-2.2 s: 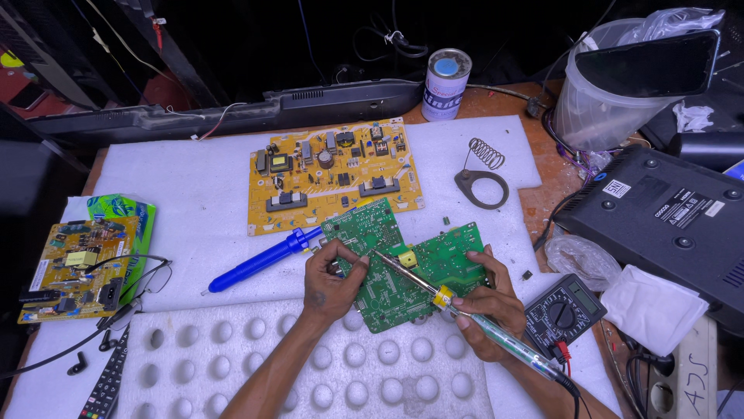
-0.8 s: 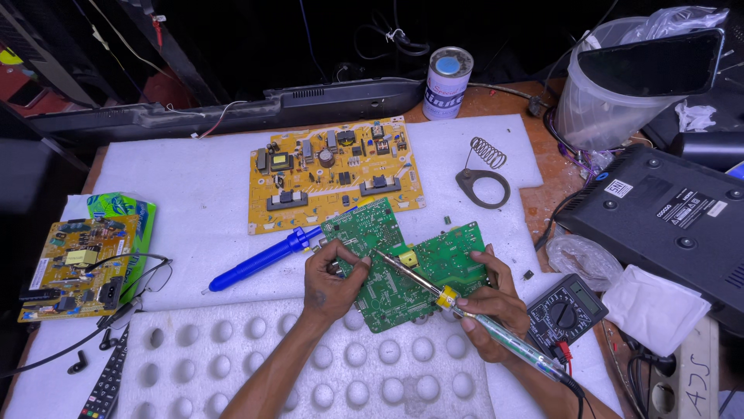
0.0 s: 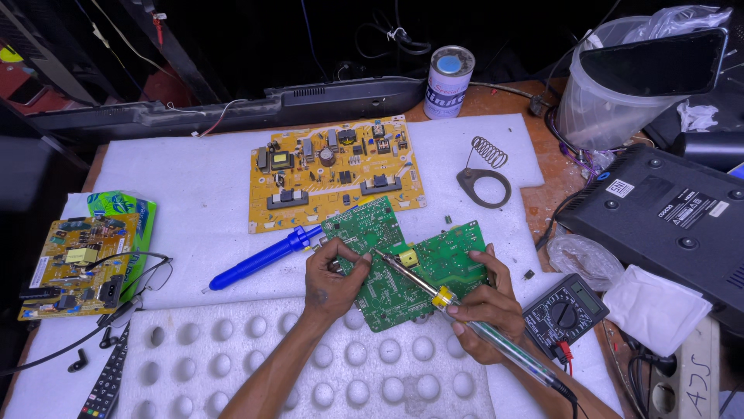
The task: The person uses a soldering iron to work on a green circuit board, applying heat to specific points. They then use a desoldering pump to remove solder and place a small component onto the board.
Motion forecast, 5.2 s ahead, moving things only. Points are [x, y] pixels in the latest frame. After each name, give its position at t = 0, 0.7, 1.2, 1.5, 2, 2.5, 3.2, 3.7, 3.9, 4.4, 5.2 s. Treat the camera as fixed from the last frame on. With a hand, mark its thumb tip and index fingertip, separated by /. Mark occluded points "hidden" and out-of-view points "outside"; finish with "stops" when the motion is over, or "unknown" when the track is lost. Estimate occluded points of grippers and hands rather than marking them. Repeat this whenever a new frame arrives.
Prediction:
soldering iron: [462, 311] [461, 311] [466, 309] [462, 310] [462, 310] [466, 309] [463, 308] [473, 298] [481, 293] [490, 290] [469, 281]
left hand: [368, 255]/[356, 269] [367, 257]/[354, 270] [368, 257]/[356, 268] [369, 254]/[357, 268] [369, 255]/[358, 266] [371, 253]/[361, 264] [371, 261]/[358, 268] [367, 263]/[357, 268] [368, 262]/[357, 268] [367, 266]/[365, 257] [359, 300]/[355, 269]
right hand: [460, 323]/[451, 313] [458, 324]/[450, 314] [464, 321]/[456, 311] [460, 321]/[450, 312] [460, 321]/[451, 312] [464, 322]/[456, 309] [461, 320]/[453, 310] [472, 311]/[466, 299] [482, 301]/[475, 291] [489, 299]/[485, 289] [463, 284]/[460, 274]

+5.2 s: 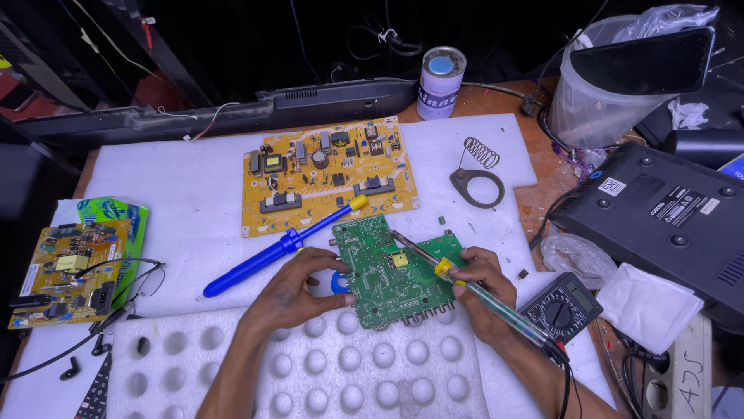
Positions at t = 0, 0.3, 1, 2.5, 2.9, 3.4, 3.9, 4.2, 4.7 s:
green circuit board: [394, 271] [396, 270] [395, 268] [395, 269] [395, 268] [395, 268] [395, 261] [390, 255] [382, 260]
left hand: [352, 303]/[348, 271] [354, 310]/[356, 303] [357, 248]/[365, 228] [358, 248]/[362, 224] [360, 249]/[364, 225] [346, 253]/[325, 254] [356, 254]/[340, 242] [346, 253]/[329, 233] [345, 257]/[333, 226]
right hand: [456, 285]/[453, 275] [451, 284]/[448, 276] [442, 284]/[436, 276] [439, 286]/[434, 277] [439, 286]/[434, 278] [440, 285]/[435, 277] [465, 287]/[458, 279] [469, 295]/[461, 283] [451, 301]/[443, 288]

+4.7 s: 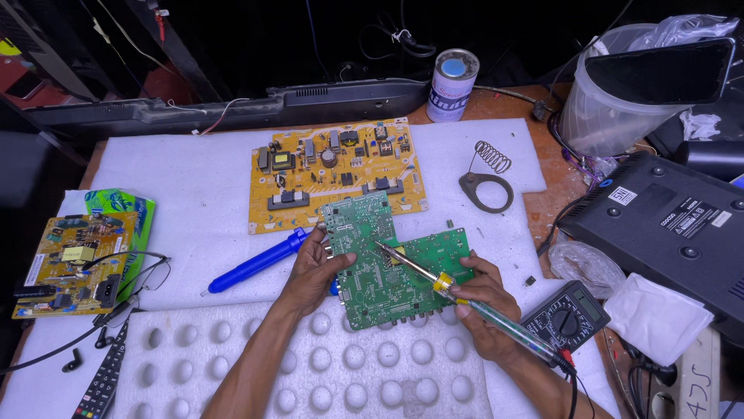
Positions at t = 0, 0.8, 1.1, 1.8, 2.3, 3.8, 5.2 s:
soldering iron: [463, 296] [453, 297] [452, 298] stops
right hand: [462, 306]/[454, 292] [446, 307]/[440, 295] [446, 309]/[440, 296] [445, 308]/[439, 296] [446, 311]/[440, 296] [445, 311]/[438, 297] [440, 314]/[436, 303]

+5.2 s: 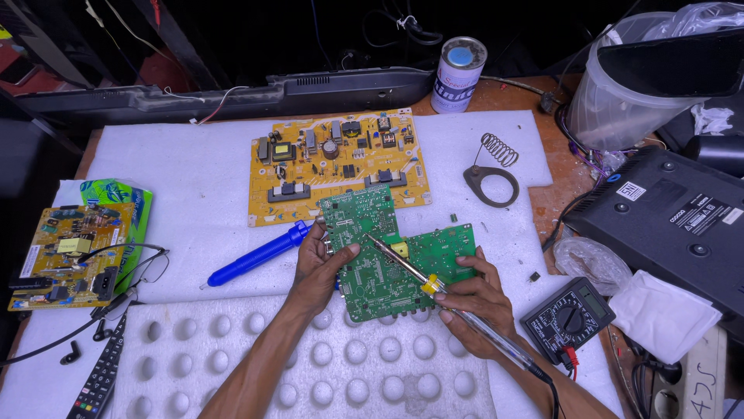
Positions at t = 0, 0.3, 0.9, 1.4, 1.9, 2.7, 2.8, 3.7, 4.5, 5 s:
green circuit board: [393, 256] [394, 256] [394, 257] [392, 258] [391, 259] [390, 258] [389, 258] [380, 237] [417, 253] [389, 262]
soldering iron: [453, 300] [455, 301] [544, 240] [563, 237] [526, 237] [508, 212] stops
left hand: [358, 247]/[344, 219] [358, 247]/[345, 220] [358, 241]/[343, 224] [357, 241]/[340, 225] [356, 243]/[341, 226] [340, 246]/[333, 226] [337, 245]/[332, 225] [305, 267]/[347, 236] [346, 273]/[365, 236] [350, 258]/[352, 251]
right hand: [444, 312]/[440, 300] [448, 313]/[442, 300] [527, 239]/[531, 224] [552, 235]/[549, 219] [509, 231]/[510, 218] [532, 221]/[519, 190] [480, 256]/[482, 217] [433, 297]/[412, 249] [500, 253]/[446, 232] [464, 253]/[420, 240]

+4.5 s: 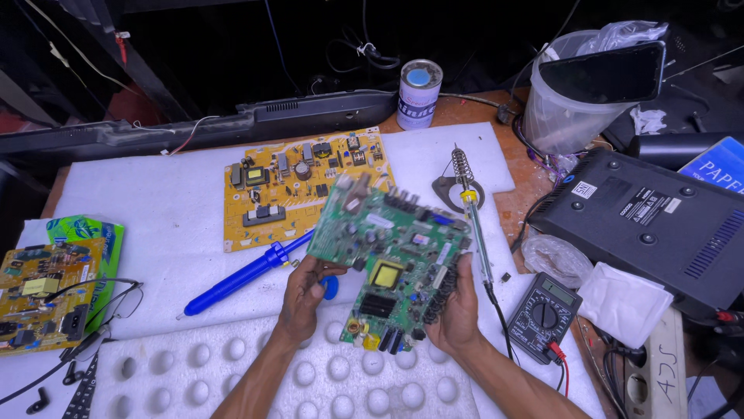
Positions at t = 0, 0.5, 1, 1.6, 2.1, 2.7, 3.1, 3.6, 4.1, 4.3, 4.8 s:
green circuit board: [389, 261] [364, 272] [363, 274] [367, 274] [440, 228] [403, 246] [393, 252] [382, 256] [397, 253] [410, 240] [402, 242]
blue solder wire spool: [328, 285] [328, 285] [328, 285] [328, 285] [328, 285] [288, 282] [288, 277] [288, 270] stops
left hand: [320, 286]/[339, 249] [325, 272]/[328, 265] [314, 275]/[322, 269] [319, 275]/[313, 241] [250, 248]/[246, 220] [301, 283]/[293, 258] [295, 269]/[295, 260] [305, 260]/[300, 256] [311, 270]/[309, 262] [303, 267]/[305, 257] [322, 291]/[329, 278]
right hand: [467, 254]/[416, 238] [433, 257]/[393, 249] [428, 259]/[397, 252] [427, 264]/[397, 258] [487, 236]/[455, 228] [455, 240]/[426, 239] [452, 241]/[422, 242] [445, 245]/[415, 245] [456, 251]/[430, 243] [464, 247]/[440, 232] [460, 240]/[432, 238]

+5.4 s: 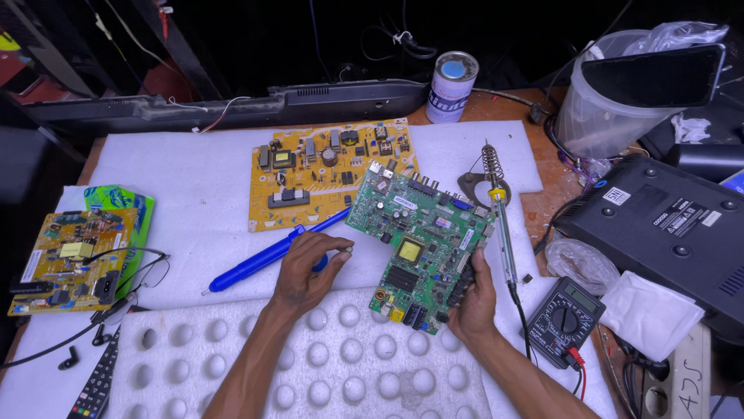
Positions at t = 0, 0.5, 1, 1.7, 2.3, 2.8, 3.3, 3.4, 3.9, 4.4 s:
green circuit board: [415, 243] [414, 243] [403, 252] [402, 256] [398, 256] [394, 261] [410, 250] [407, 252] [409, 255] [410, 261]
small green capacitor: [349, 249] [368, 260] [377, 268] [404, 287] [404, 290] [385, 282] [368, 264] [369, 266] [385, 250] [391, 243]
left hand: [350, 254]/[353, 243] [365, 264]/[375, 250] [374, 275]/[379, 261] [400, 293]/[405, 281] [401, 294]/[406, 282] [379, 285]/[382, 276] [363, 270]/[365, 260] [364, 273]/[366, 264] [383, 255]/[383, 251] [389, 250]/[388, 242]
right hand: [482, 244]/[451, 241] [475, 253]/[455, 247] [435, 274]/[471, 239] [413, 296]/[421, 283] [412, 299]/[414, 292] [436, 275]/[450, 256] [449, 263]/[467, 249] [448, 268]/[466, 254] [444, 285]/[471, 265] [439, 303]/[491, 273]

